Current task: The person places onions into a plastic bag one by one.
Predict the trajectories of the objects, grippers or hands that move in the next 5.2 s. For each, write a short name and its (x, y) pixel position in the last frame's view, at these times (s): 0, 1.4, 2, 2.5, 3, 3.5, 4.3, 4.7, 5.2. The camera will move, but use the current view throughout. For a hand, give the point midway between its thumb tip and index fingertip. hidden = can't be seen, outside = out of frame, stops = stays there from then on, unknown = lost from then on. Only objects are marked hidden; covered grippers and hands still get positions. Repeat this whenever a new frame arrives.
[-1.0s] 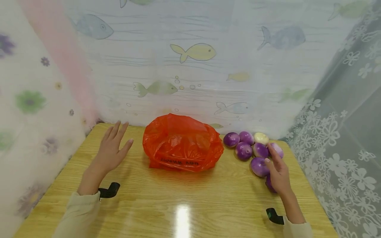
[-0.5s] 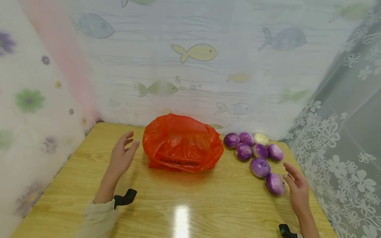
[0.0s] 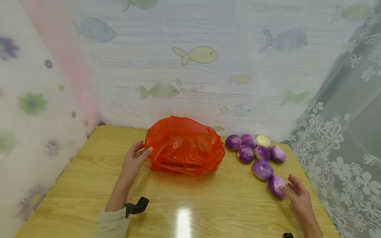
purple and white onion: (277, 187) (277, 186) (277, 188) (272, 186) (259, 182) (230, 171) (197, 155) (189, 143) (184, 118)
right hand: (283, 179) (276, 187) (275, 188) (270, 187) (257, 183) (230, 171) (195, 156) (187, 144) (182, 119)

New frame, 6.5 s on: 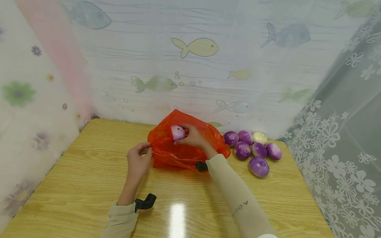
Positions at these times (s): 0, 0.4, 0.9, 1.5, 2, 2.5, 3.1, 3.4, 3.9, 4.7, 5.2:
purple and white onion: (177, 134) (177, 137) (177, 138) (178, 144) stops
right hand: (174, 133) (174, 138) (175, 139) (177, 137) (180, 133) (228, 118) (254, 133) (256, 145) (259, 158) (258, 164) (259, 166)

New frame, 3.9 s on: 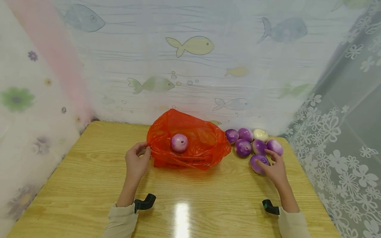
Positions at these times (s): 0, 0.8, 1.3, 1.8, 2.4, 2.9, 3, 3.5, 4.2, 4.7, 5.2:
purple onion: (260, 164) (259, 164) (260, 164) (259, 164) (256, 164) (248, 165) (244, 166) (229, 162) (198, 133) (192, 133) (191, 139)
right hand: (259, 155) (259, 162) (259, 163) (258, 164) (254, 164) (246, 166) (243, 166) (228, 162) (197, 133) (190, 132) (190, 138)

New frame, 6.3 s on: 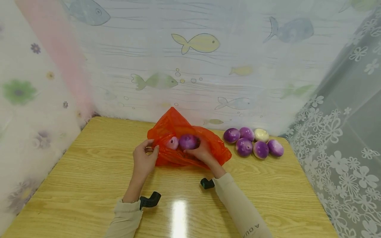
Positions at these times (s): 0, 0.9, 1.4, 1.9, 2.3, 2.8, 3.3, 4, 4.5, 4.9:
right hand: (187, 143) (194, 143) (217, 136) (253, 128) (262, 136) (278, 144) (277, 145) (276, 146) (277, 142) (274, 139)

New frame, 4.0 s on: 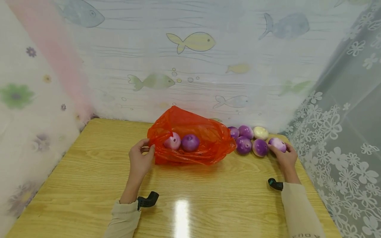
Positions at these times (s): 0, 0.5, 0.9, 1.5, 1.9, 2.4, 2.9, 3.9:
purple and white onion: (277, 145) (279, 142) (277, 139) (266, 136) (248, 137) (222, 141) (201, 145) (177, 141)
right hand: (276, 143) (277, 140) (273, 137) (263, 135) (245, 137) (219, 141) (198, 145) (174, 139)

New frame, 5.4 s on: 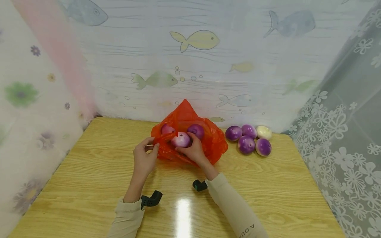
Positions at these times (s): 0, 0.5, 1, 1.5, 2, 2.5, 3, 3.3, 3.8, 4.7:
right hand: (180, 140) (181, 140) (179, 143) (179, 143) (184, 140) (216, 130) (269, 125) (273, 131) (266, 143) (262, 145)

